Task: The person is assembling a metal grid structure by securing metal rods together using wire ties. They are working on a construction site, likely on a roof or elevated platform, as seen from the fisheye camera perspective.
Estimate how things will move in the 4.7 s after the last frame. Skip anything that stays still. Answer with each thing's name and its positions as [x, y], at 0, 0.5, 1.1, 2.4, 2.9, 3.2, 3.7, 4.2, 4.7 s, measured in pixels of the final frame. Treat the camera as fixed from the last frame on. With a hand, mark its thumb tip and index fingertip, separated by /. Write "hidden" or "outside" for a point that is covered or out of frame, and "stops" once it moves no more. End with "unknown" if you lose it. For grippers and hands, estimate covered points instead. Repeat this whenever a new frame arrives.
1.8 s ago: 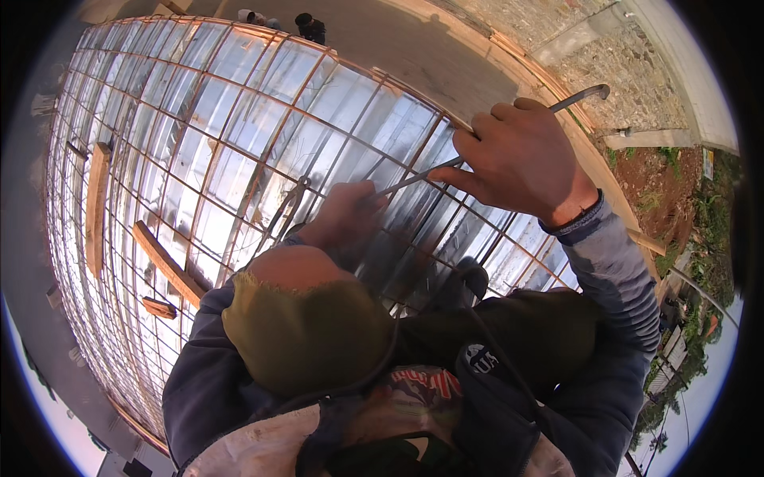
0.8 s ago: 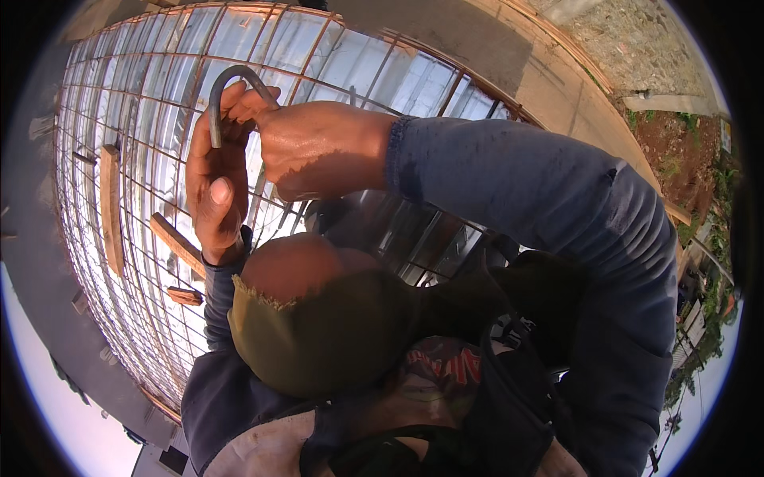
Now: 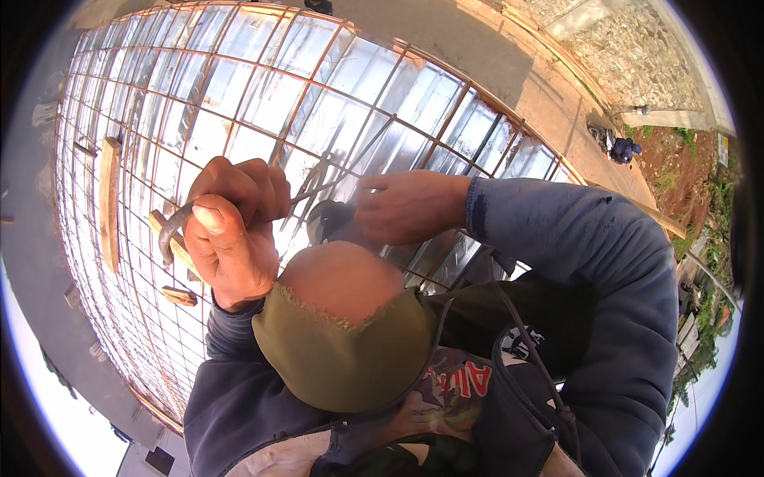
hooked steel rod: [257, 205] [290, 188] [409, 68] [423, 72] [406, 81] [414, 78] [416, 68] [413, 66] [407, 66]
left hand: [191, 210]/[246, 220] [171, 143]/[222, 174] [391, 92]/[390, 79] [416, 96]/[411, 89] [398, 93]/[384, 78] [407, 91]/[390, 76] [407, 91]/[389, 71] [401, 87]/[396, 76] [404, 78]/[393, 75]
right hand: [381, 224]/[382, 217] [412, 157]/[400, 132] [409, 35]/[401, 55] [432, 80]/[430, 60] [428, 76]/[425, 58] stops

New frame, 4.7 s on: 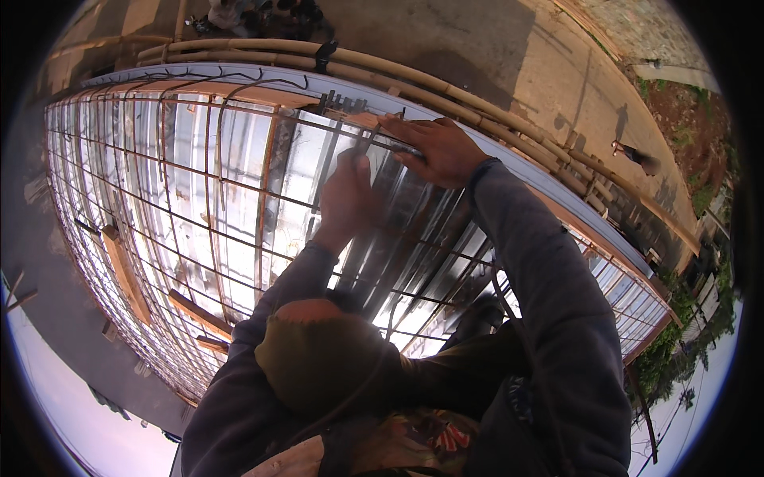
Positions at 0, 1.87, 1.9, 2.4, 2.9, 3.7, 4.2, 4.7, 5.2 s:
hooked steel rod: [371, 138] hidden hidden hidden hidden [388, 145] [375, 155] [376, 146] [381, 141]
left hand: [368, 162]/[357, 153] [387, 164]/[379, 154] [389, 166]/[385, 155] [394, 159]/[384, 133] [394, 167]/[381, 136] [388, 166]/[374, 162] [374, 176]/[360, 171] [379, 174]/[369, 161] [375, 162]/[381, 153]
right hand: [400, 157]/[386, 120] [370, 172]/[358, 157] [345, 191]/[333, 178] [291, 254]/[298, 251] [261, 244]/[259, 235] [523, 222]/[521, 213] [455, 175]/[452, 166] [374, 155]/[386, 149] [373, 155]/[384, 132]

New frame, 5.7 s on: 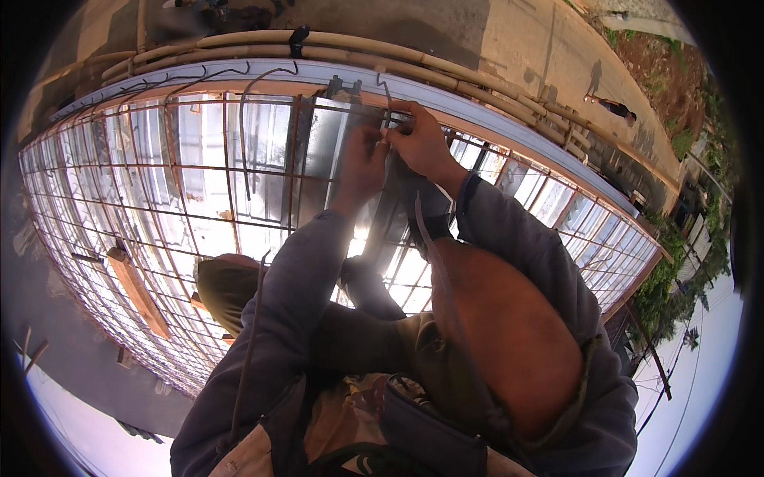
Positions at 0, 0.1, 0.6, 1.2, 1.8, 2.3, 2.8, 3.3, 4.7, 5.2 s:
thin tie wire: hidden hidden [459, 114] [417, 106] hidden hidden hidden hidden [403, 119] [391, 118]
left hand: [387, 140]/[381, 132] [389, 141]/[385, 136] [372, 123]/[368, 122] [386, 144]/[382, 144] [382, 143]/[376, 137] [384, 125]/[377, 122] [386, 125]/[378, 119] [381, 125]/[379, 131] [388, 127]/[382, 130] [386, 126]/[388, 130]
right hand: [388, 131]/[394, 109] [387, 131]/[394, 111] [467, 119]/[458, 125] [436, 131]/[429, 123] [413, 115]/[408, 104] [387, 117]/[391, 109] [410, 110]/[406, 103] [432, 145]/[427, 136] [421, 137]/[417, 129] [408, 118]/[401, 113]

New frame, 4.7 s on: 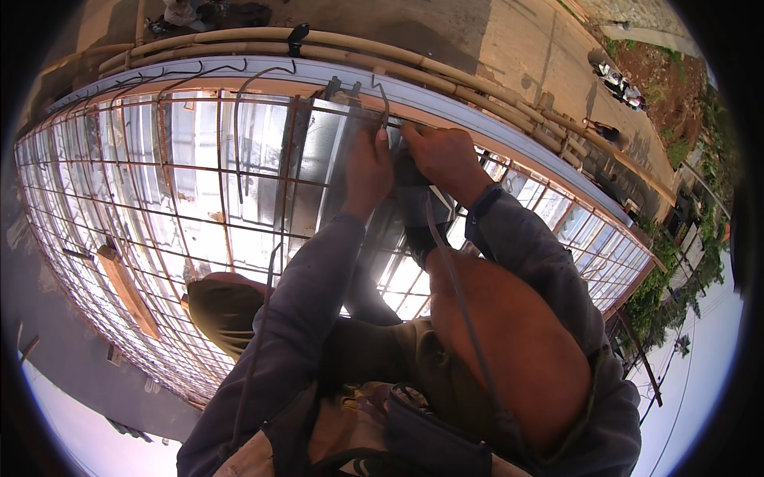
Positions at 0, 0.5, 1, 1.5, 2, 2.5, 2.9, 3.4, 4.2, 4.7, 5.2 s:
hooked steel rod: [384, 117] [385, 119] [384, 121] [383, 108] [383, 109] [383, 116] [384, 116] [384, 111] [378, 106] [371, 98] [384, 101]
thin tie wire: [399, 124] [387, 123] [393, 121] [388, 116] [387, 115] [386, 118] [389, 119] [385, 122] [377, 125] [388, 122] [398, 119]
left hand: [383, 132]/[377, 134] [381, 131]/[382, 134] [384, 128]/[386, 120] [385, 131]/[379, 119] [386, 132]/[376, 124] [384, 131]/[373, 126] [385, 131]/[377, 124] [380, 131]/[379, 129] [382, 135]/[380, 125] [378, 125]/[378, 123] [398, 139]/[389, 126]
right hand: [417, 143]/[413, 135] [404, 123]/[397, 118] [402, 120]/[402, 116] [395, 122]/[389, 106] [398, 114]/[396, 107] [401, 114]/[394, 109] [401, 121]/[398, 113] [376, 158]/[380, 153] [394, 127]/[389, 122] [394, 138]/[395, 127] [397, 117]/[408, 124]

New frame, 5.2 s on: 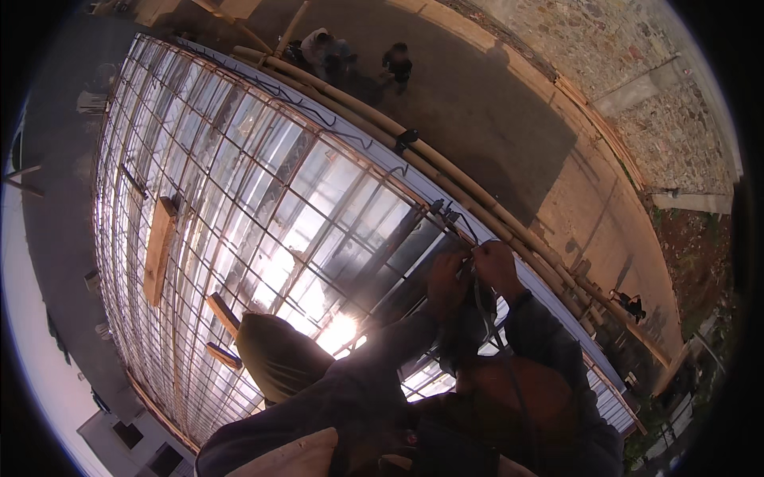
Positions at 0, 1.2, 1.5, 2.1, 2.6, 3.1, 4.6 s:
hooked steel rod: [470, 236] [456, 241] [442, 231] stops
steel pincer pliers: hidden hidden hidden [345, 336] [340, 337] [346, 247] [494, 241]
left hand: [466, 268]/[465, 255] [470, 260]/[468, 252] [470, 259]/[467, 251] [480, 258]/[474, 248] [484, 261]/[474, 251] [473, 268]/[462, 256] [472, 260]/[463, 251]
right hand: [471, 251]/[475, 259] [481, 246]/[482, 245] [485, 287]/[491, 286] [365, 305]/[361, 297] [364, 333]/[359, 327] [333, 255]/[337, 262] [518, 243]/[509, 231]

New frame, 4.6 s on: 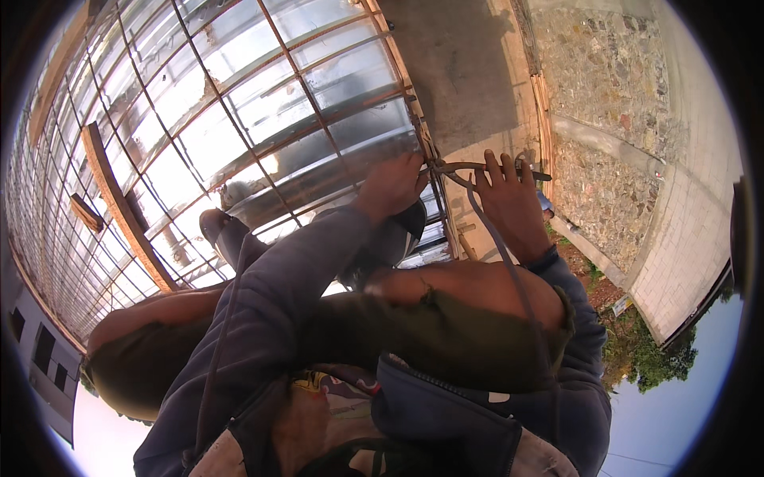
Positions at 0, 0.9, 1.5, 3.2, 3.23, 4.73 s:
steel pincer pliers: [475, 172] [456, 192] [484, 200] [499, 194] [500, 192] [455, 201]
left hand: [426, 177]/[418, 162] [424, 186]/[422, 153] [470, 198]/[476, 187] [477, 199]/[482, 187] [476, 198]/[481, 186] [441, 56]/[431, 61]
right hand: [490, 187]/[485, 170] [444, 228]/[460, 235] [481, 217]/[494, 195] [506, 207]/[510, 194] [511, 195]/[515, 180] [454, 225]/[456, 230]

